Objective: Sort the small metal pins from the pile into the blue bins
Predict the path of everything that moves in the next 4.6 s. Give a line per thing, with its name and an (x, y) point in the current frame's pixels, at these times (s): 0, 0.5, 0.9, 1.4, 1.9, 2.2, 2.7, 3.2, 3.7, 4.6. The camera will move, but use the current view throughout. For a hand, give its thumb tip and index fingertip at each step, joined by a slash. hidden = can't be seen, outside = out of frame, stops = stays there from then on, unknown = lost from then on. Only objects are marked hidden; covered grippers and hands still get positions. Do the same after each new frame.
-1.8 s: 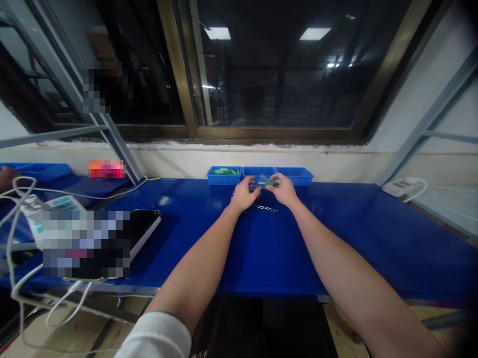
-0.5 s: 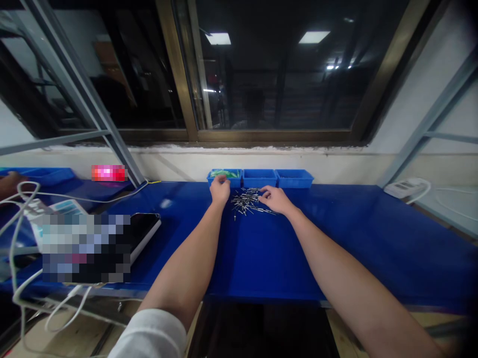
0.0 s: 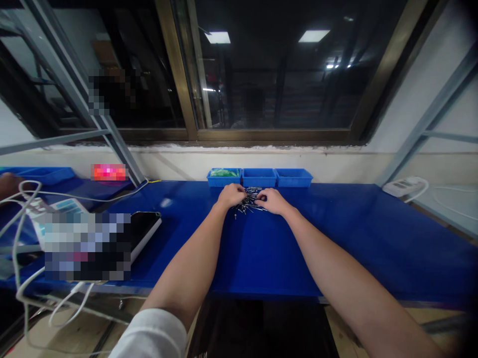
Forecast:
left hand: (244, 196)/(246, 194) (250, 192)/(251, 193) (253, 187)/(254, 187) (242, 188)/(245, 185) (250, 195)/(248, 195) (252, 196)/(250, 196) (252, 190)/(251, 187) (259, 191)/(260, 192) (246, 188)/(246, 185) (256, 189)/(257, 189)
right hand: (256, 203)/(257, 202) (257, 195)/(255, 191) (266, 185)/(266, 188) (277, 188)/(282, 173) (262, 197)/(263, 194) (264, 195)/(263, 196) (263, 200)/(263, 201) (261, 188)/(263, 190) (278, 182)/(282, 171) (260, 191)/(257, 187)

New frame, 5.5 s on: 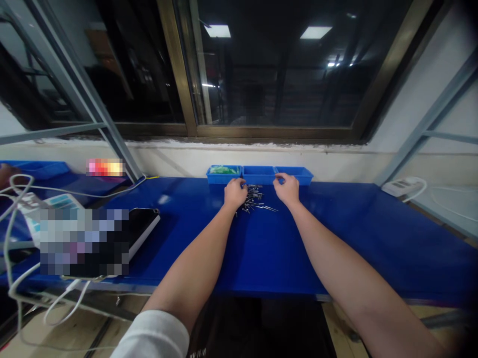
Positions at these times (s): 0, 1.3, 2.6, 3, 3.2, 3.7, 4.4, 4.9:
thin metal pin: hidden hidden hidden hidden hidden (257, 187) (265, 180) hidden
left hand: (244, 186)/(246, 183) (248, 193)/(250, 196) (245, 189)/(242, 186) (252, 191)/(248, 191) (249, 194)/(250, 195) (256, 186)/(258, 187) (252, 181)/(251, 183) (244, 191)/(240, 193)
right hand: (277, 180)/(275, 176) (259, 196)/(259, 196) (274, 184)/(281, 170) (271, 187)/(277, 172) (269, 188)/(270, 176) (257, 192)/(256, 194) (269, 180)/(268, 181) (274, 187)/(279, 171)

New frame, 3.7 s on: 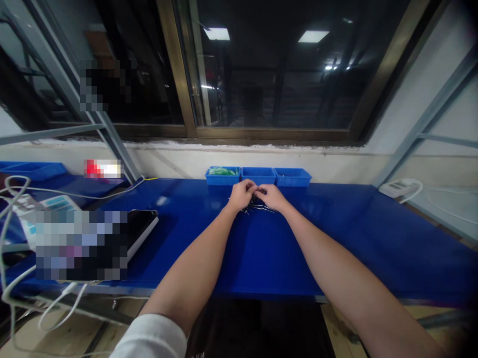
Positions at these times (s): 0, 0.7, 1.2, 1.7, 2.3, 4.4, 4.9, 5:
pile of small metal pins: (255, 203) (255, 203) (255, 203) (255, 203) (255, 203) (244, 203) (256, 198) (256, 199)
thin metal pin: (256, 188) (263, 181) hidden hidden hidden hidden hidden hidden
left hand: (255, 187)/(256, 188) (250, 183)/(250, 184) (243, 192)/(239, 194) (246, 194)/(246, 194) (252, 187)/(255, 188) (248, 178)/(254, 183) (255, 185)/(256, 191) (260, 186)/(259, 191)
right hand: (255, 193)/(254, 196) (268, 181)/(267, 183) (272, 188)/(278, 172) (263, 192)/(263, 180) (258, 189)/(257, 186) (234, 213)/(244, 182) (252, 198)/(249, 194) (255, 197)/(250, 194)

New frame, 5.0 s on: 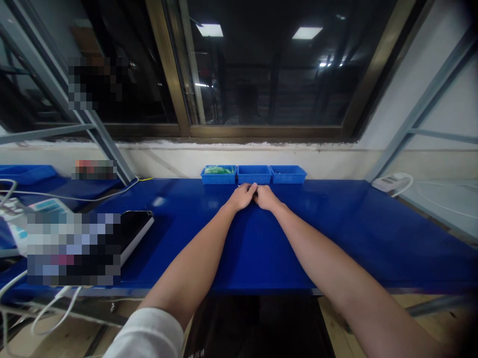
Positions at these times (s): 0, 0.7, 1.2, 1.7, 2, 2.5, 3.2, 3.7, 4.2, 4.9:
thin metal pin: hidden hidden (252, 181) (259, 178) (273, 171) hidden hidden hidden hidden hidden
thin metal pin: hidden hidden hidden hidden hidden hidden hidden hidden (252, 186) (271, 172)
left hand: (256, 184)/(255, 189) (252, 181)/(254, 181) (250, 185)/(254, 184) (244, 181)/(249, 179) (243, 185)/(245, 182) (244, 188)/(246, 186) (251, 193)/(250, 193) (252, 189)/(253, 186) (251, 188)/(253, 188) (242, 184)/(244, 180)
right hand: (251, 195)/(247, 192) (254, 181)/(250, 182) (254, 180)/(256, 181) (262, 179)/(261, 180) (270, 180)/(272, 171) (269, 186)/(277, 171) (254, 192)/(254, 193) (254, 187)/(252, 190) (254, 187)/(254, 188) (272, 176)/(271, 176)

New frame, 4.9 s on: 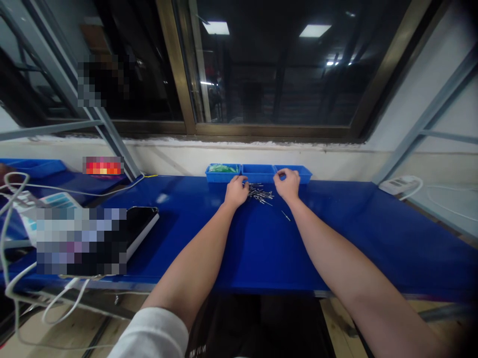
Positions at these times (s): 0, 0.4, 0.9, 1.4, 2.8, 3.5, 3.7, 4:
thin metal pin: (286, 216) (286, 216) (280, 212) (275, 208) hidden hidden hidden hidden
left hand: (247, 183)/(248, 179) (249, 187)/(245, 182) (258, 193)/(252, 190) (261, 192)/(254, 187) (258, 187)/(258, 192) (256, 188)/(253, 183) (257, 190)/(252, 183) (265, 197)/(254, 183)
right hand: (277, 176)/(276, 175) (273, 183)/(277, 172) (263, 174)/(260, 181) (281, 215)/(284, 209) (264, 182)/(266, 185) (275, 181)/(281, 166) (276, 182)/(280, 170) (271, 186)/(273, 181)

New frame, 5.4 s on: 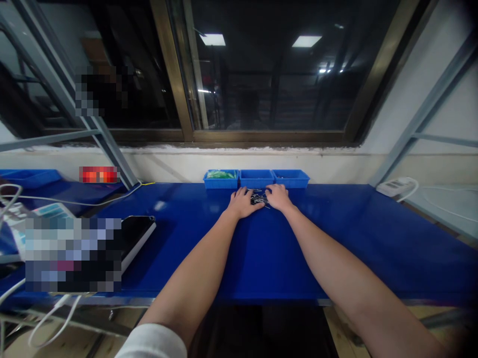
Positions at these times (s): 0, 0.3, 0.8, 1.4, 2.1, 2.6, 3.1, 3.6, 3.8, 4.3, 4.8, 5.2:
thin metal pin: hidden hidden hidden hidden (258, 190) (263, 179) hidden hidden hidden hidden hidden hidden
left hand: (264, 204)/(253, 191) (264, 203)/(253, 191) (264, 203)/(253, 191) (261, 196)/(255, 188) (254, 190)/(255, 192) (248, 188)/(248, 184) (249, 192)/(248, 187) (256, 196)/(250, 189) (259, 199)/(252, 191) stops
right hand: (266, 191)/(265, 189) (268, 194)/(265, 193) (266, 194)/(265, 196) (261, 186)/(259, 189) (261, 188)/(260, 190) (269, 184)/(267, 181) (261, 184)/(261, 177) (265, 193)/(269, 191) (265, 195)/(272, 195) (260, 195)/(263, 198) (265, 195)/(270, 198) (266, 191)/(269, 196)

